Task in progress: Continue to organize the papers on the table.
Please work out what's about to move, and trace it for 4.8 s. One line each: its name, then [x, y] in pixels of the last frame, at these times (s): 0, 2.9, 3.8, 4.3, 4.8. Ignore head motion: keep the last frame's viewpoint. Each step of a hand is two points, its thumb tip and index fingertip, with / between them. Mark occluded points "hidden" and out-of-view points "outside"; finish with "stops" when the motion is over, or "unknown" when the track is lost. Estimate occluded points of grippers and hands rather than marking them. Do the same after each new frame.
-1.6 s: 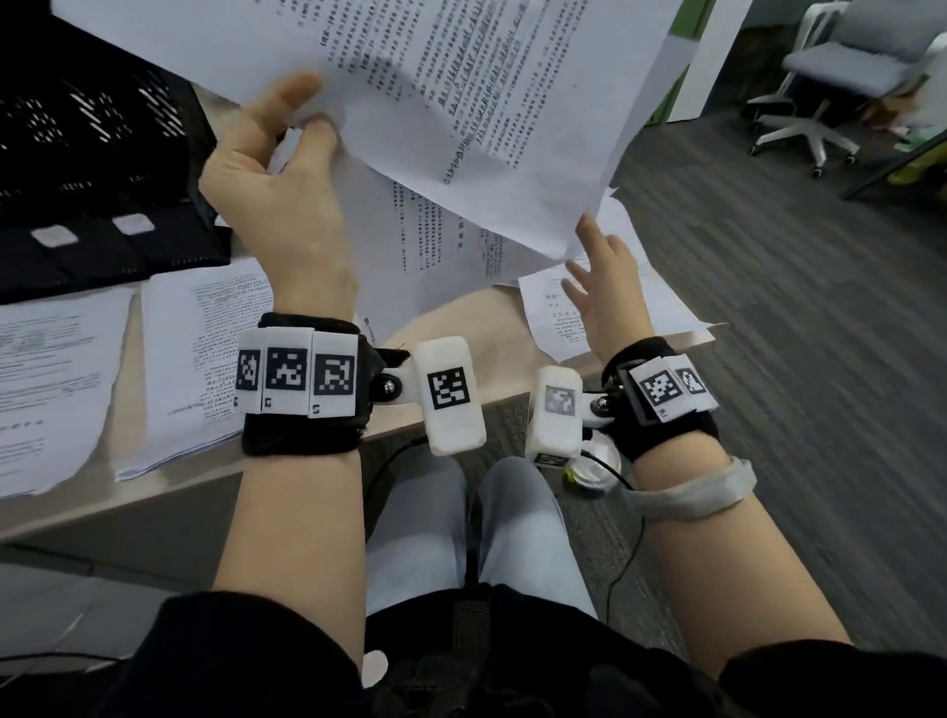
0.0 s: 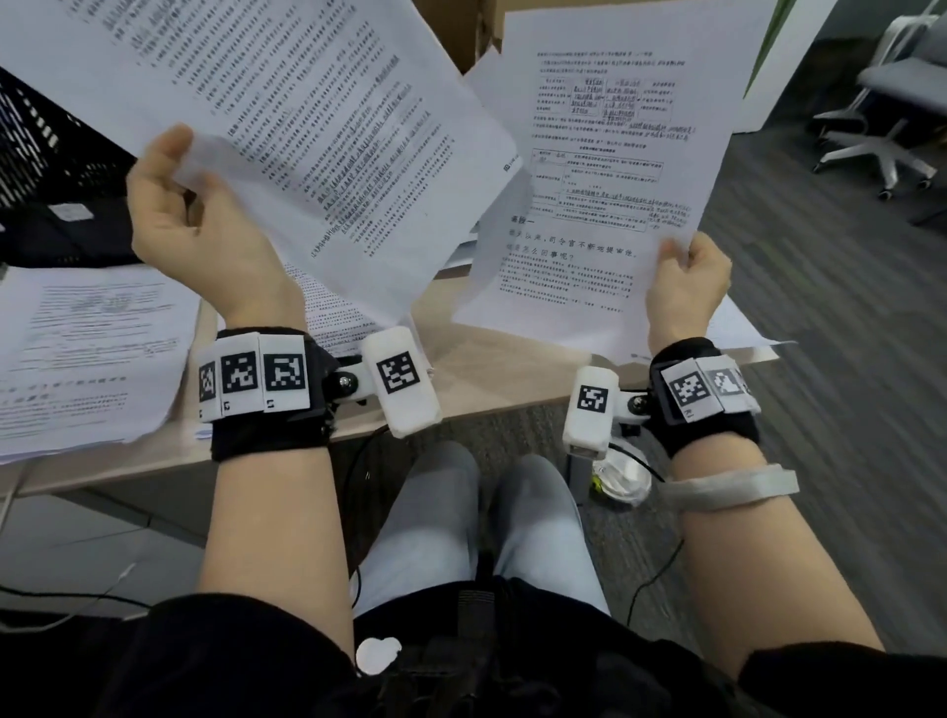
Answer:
densely printed sheet: [281, 96] [476, 140] [344, 250] [301, 295] [287, 304]
worksheet with table and heading: [607, 178] [657, 279] stops
left hand: [221, 194]/[188, 140] [423, 191]/[428, 184] [298, 330]/[255, 290] [209, 369]/[208, 329] [261, 304]/[251, 284]
right hand: [668, 248]/[653, 254] [743, 291]/[746, 284] [477, 308]/[476, 310] [398, 340]/[405, 336] [406, 290]/[418, 293]

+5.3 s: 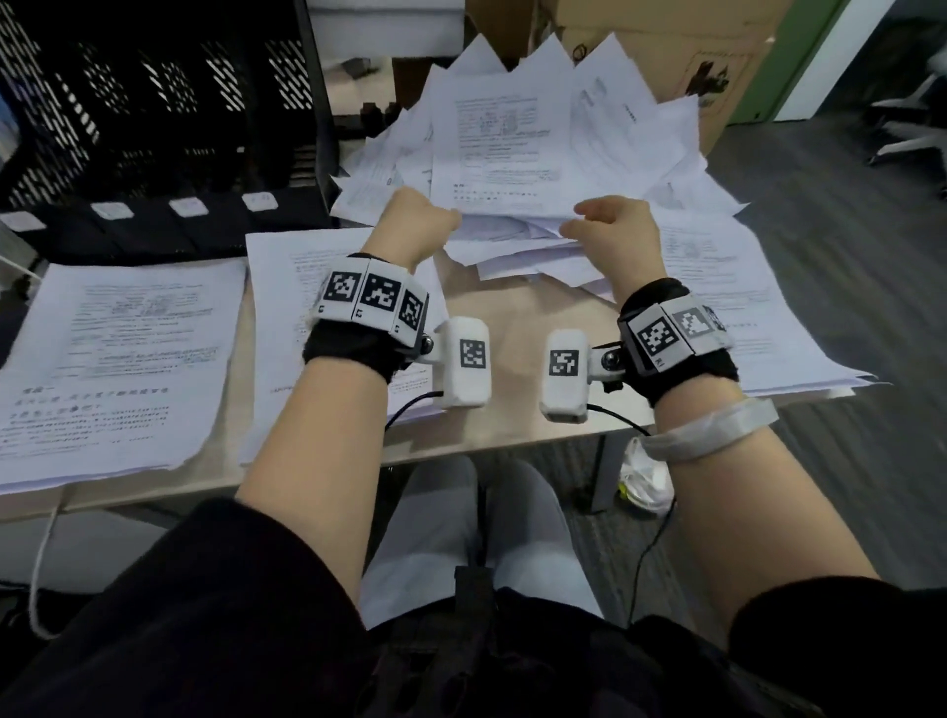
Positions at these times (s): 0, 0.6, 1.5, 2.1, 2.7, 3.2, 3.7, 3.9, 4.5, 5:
lightly printed sheet: [614, 126] [614, 126] [620, 141] [609, 135] [575, 169] [571, 105] [589, 221] [583, 271] [548, 316] [548, 316]
worksheet with table and heading: [500, 141] [507, 139] [507, 146] [489, 122] [455, 134] [349, 105] [272, 114] [292, 128] [336, 144] [288, 170]
thin bunch of question sheets: hidden hidden [523, 245] [511, 239] [472, 265] [446, 218] [385, 234] [409, 242] [445, 275] [392, 312]
left hand: [448, 220]/[438, 221] [479, 208]/[459, 217] [475, 238]/[473, 227] [446, 213]/[438, 194] [412, 237]/[402, 217] [344, 225]/[318, 198] [280, 237]/[230, 216] [304, 245]/[254, 223] [326, 277]/[283, 246] [269, 306]/[232, 274]
right hand: [561, 225]/[570, 208] [572, 293]/[656, 260] [567, 294]/[648, 267] [602, 267]/[650, 255] [559, 260]/[581, 256] [598, 196]/[614, 202] [687, 309]/[669, 304] [688, 340]/[660, 322] [662, 341]/[672, 314] [461, 414]/[426, 391]

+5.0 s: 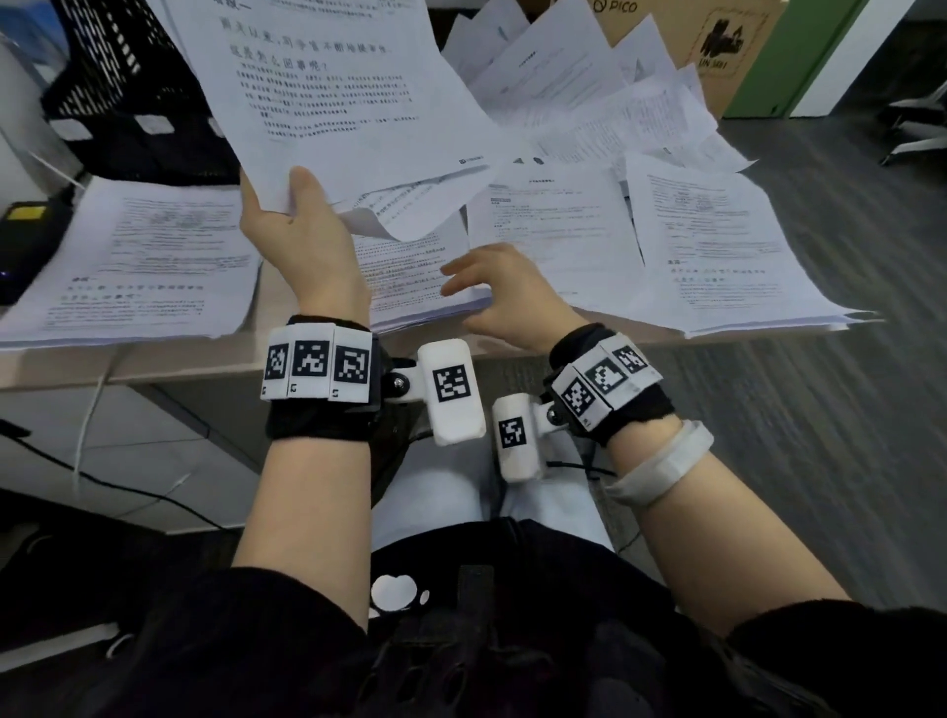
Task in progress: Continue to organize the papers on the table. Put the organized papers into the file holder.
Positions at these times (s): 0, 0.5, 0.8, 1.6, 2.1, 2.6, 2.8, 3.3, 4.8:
worksheet with table and heading: [326, 67] [249, 77] [242, 91] [414, 92] [626, 88] [699, 153] [694, 209] [688, 245] [748, 235]
thin bunch of question sheets: [414, 207] [354, 212] [335, 221] [218, 85] [426, 104] [532, 147] [541, 225] [552, 243] [570, 220]
left hand: [305, 185]/[272, 156] [233, 191]/[203, 166] [216, 205]/[184, 174] [337, 232]/[304, 189] [391, 200]/[377, 163] [480, 233]/[468, 203] [487, 279]/[466, 243] [500, 277]/[485, 238] [624, 149]/[607, 144]
right hand: [472, 318]/[441, 296] [404, 297]/[394, 300] [353, 328]/[367, 315] [506, 177]/[499, 199] [708, 187]/[701, 205] [817, 233]/[804, 231] [820, 263]/[798, 259] [820, 295]/[834, 273] [694, 188]/[691, 171]

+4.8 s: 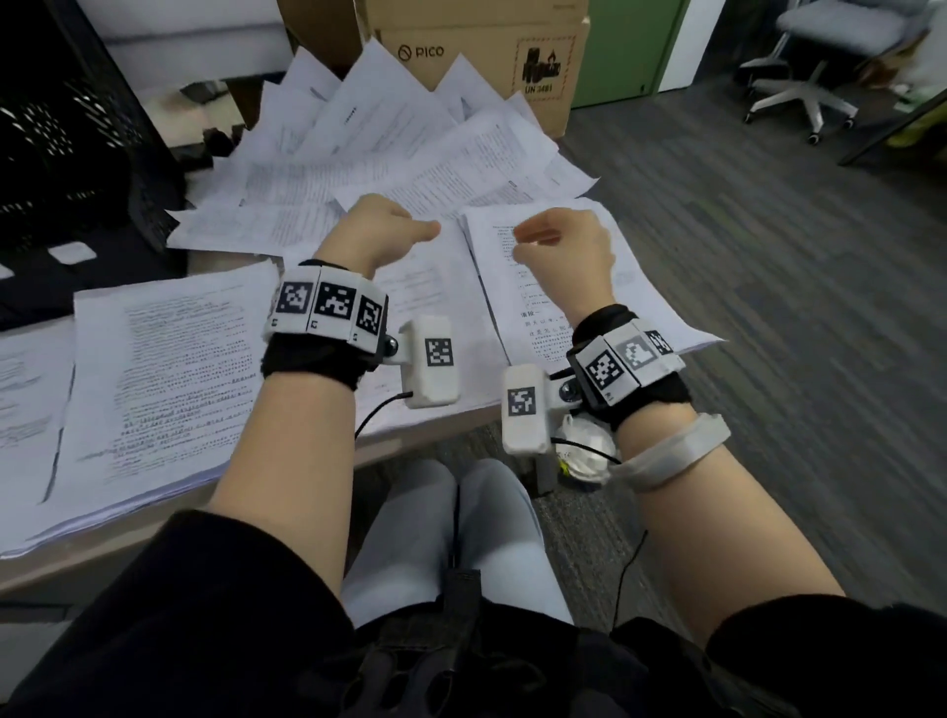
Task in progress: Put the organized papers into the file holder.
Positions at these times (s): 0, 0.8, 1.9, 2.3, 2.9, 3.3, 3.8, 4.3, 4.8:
fanned bunch of papers with scribble: [274, 192] [274, 192] [268, 176] [278, 110] hidden hidden hidden [238, 73] [223, 152]
left hand: [435, 222]/[409, 227] [301, 205]/[287, 227] [288, 207]/[287, 214] [251, 132]/[254, 140] unknown
right hand: [514, 250]/[507, 234] [433, 302]/[515, 244] stops

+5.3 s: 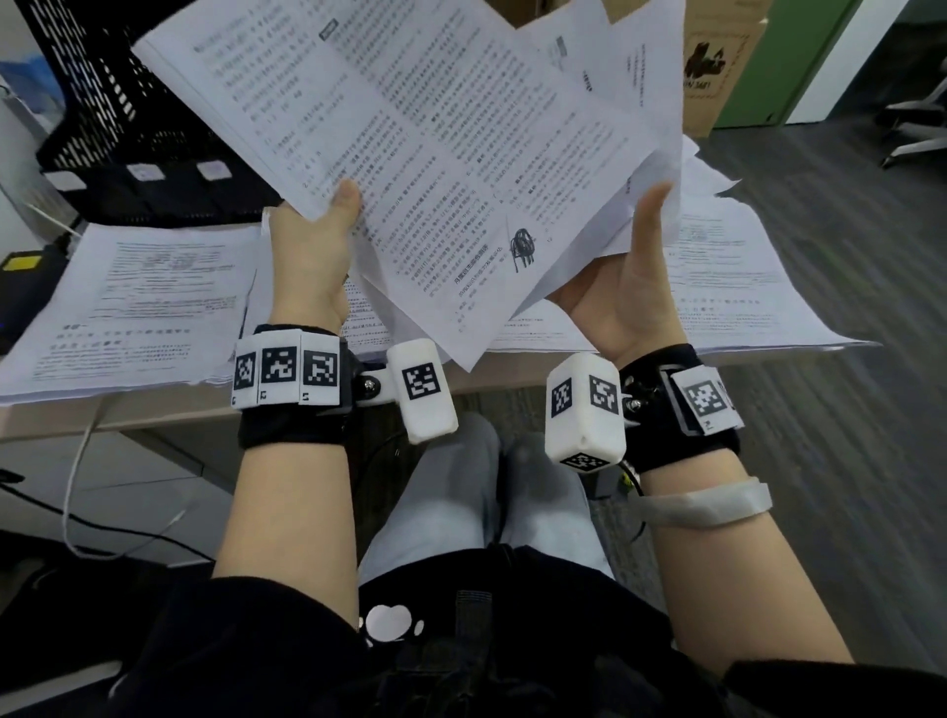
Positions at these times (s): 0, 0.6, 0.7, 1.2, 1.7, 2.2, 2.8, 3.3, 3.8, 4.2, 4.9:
fanned bunch of papers with scribble: [436, 148] [444, 172] [442, 166] [472, 110] [460, 109] [426, 105] [418, 104] [416, 114] [403, 126] [452, 123] [549, 136]
left hand: [359, 185]/[347, 169] [372, 249]/[325, 232] [371, 253]/[311, 230] [337, 213]/[329, 189] [340, 196]/[346, 194] [335, 184]/[337, 169] [303, 166]/[302, 152] [286, 187]/[274, 173] [233, 199]/[229, 183] [331, 185]/[334, 185] [469, 217]/[464, 197]
right hand: [625, 177]/[549, 178] [526, 267]/[523, 238] [516, 260]/[513, 234] [502, 211]/[493, 197] [496, 205]/[490, 187] [480, 209]/[479, 192] [506, 206]/[502, 197] [553, 236]/[560, 228] [561, 250]/[569, 245] [553, 247]/[558, 233] [652, 248]/[665, 237]

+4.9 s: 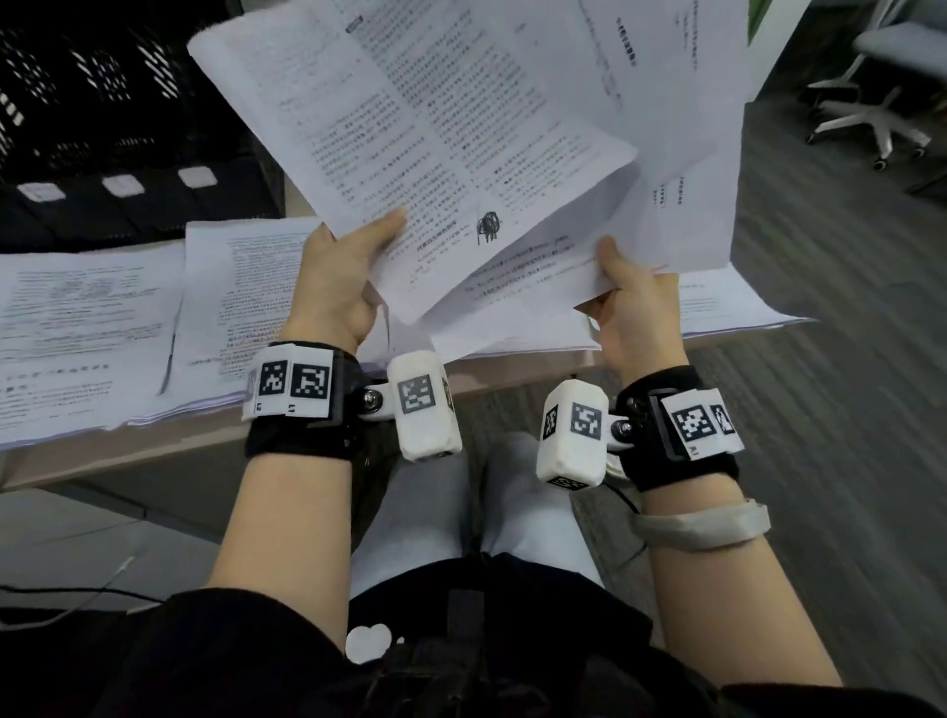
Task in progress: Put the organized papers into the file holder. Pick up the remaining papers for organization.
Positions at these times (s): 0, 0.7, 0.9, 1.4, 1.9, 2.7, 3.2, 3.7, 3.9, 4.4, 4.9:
worksheet with table and heading: [718, 299] [718, 299] [718, 299] [723, 271] [727, 269] [718, 273] [809, 193] [537, 210] [351, 248] [10, 379] outside
fanned bunch of papers with scribble: [481, 133] [546, 126] [559, 130] [564, 138] [562, 139] [538, 136] [454, 98] [306, 88] [137, 107] outside outside
stack of worksheets: [718, 302] [718, 302] [718, 302] [723, 291] [727, 286] [717, 281] [803, 199] [542, 217] [354, 251] [17, 384] outside
left hand: [405, 222]/[399, 202] [497, 216]/[487, 197] [507, 220]/[496, 203] [515, 224]/[504, 207] [518, 225]/[510, 209] [505, 226]/[489, 212] [445, 210]/[434, 193] [282, 208]/[256, 184] [96, 228]/[59, 201] outside outside
right hand: [595, 243]/[608, 230] [703, 325]/[763, 323] [696, 339]/[754, 329] [724, 313]/[738, 285] [720, 303]/[747, 294] [717, 325]/[803, 327] [761, 290]/[783, 277] [543, 258]/[564, 245] [398, 291]/[408, 274] [137, 399]/[129, 355] outside/[32, 394]

